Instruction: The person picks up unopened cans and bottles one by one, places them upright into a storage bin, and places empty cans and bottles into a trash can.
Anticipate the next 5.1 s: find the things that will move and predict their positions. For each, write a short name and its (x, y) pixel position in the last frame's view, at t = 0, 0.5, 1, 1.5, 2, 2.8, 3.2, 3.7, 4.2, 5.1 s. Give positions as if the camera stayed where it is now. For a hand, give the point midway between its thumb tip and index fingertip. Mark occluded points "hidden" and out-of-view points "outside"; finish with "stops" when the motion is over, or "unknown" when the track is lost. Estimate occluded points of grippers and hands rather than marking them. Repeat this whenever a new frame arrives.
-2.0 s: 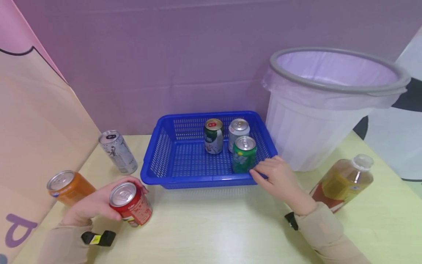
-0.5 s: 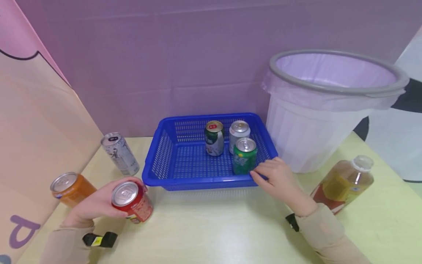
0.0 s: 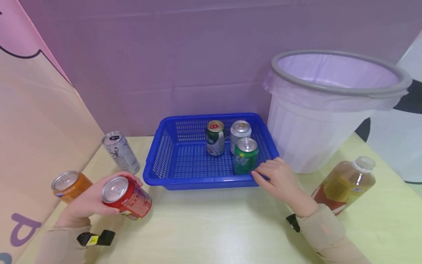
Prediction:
red soda can: (127, 198) (125, 195) (131, 194) (136, 194) (150, 193) (179, 191) (192, 193) (199, 190) (198, 169) (213, 150)
left hand: (132, 195) (130, 189) (136, 190) (141, 190) (156, 189) (186, 190) (199, 192) (206, 190) (207, 168) (221, 142)

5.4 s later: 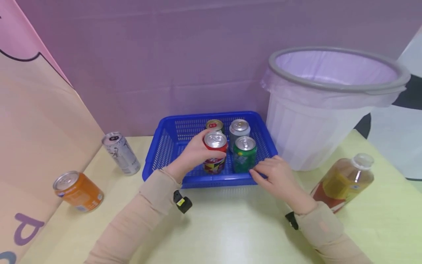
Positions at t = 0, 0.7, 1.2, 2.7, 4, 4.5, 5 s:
left hand: (223, 142) (221, 139) (224, 144) (226, 149) (225, 150) (225, 150) (220, 147)

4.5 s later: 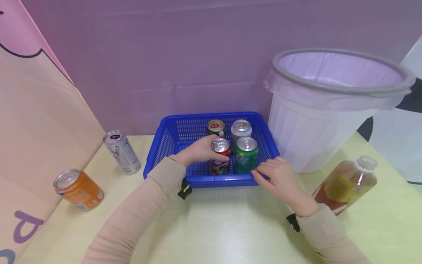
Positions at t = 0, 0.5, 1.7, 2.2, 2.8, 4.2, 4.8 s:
left hand: (227, 150) (222, 148) (215, 164) (214, 170) (210, 175) (166, 146) (136, 133)

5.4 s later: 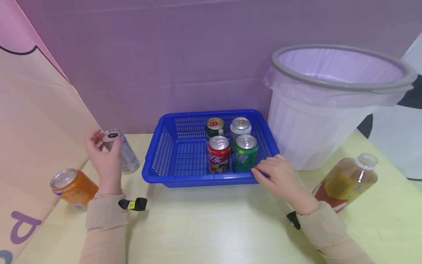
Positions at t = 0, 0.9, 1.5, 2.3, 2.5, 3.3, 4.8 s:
left hand: (111, 133) (117, 146) (123, 145) (126, 145) (126, 146) (125, 146) (129, 142)

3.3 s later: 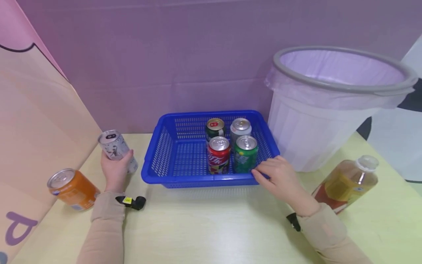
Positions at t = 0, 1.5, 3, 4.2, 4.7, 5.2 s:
tall slim silver patterned can: (118, 151) (121, 146) (124, 139) (131, 125) (140, 115) (154, 97)
left hand: (124, 146) (128, 142) (133, 136) (142, 121) (151, 112) (165, 97)

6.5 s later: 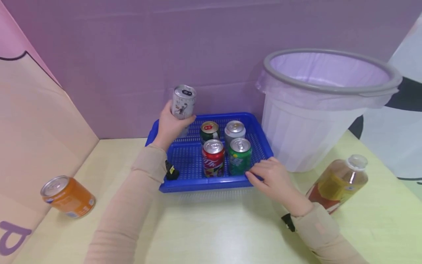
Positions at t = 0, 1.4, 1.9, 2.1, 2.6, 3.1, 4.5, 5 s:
tall slim silver patterned can: (183, 111) (182, 124) (183, 129) (184, 131) (185, 134) stops
left hand: (190, 109) (188, 123) (189, 130) (190, 132) (190, 136) (189, 135) (188, 134) (187, 127)

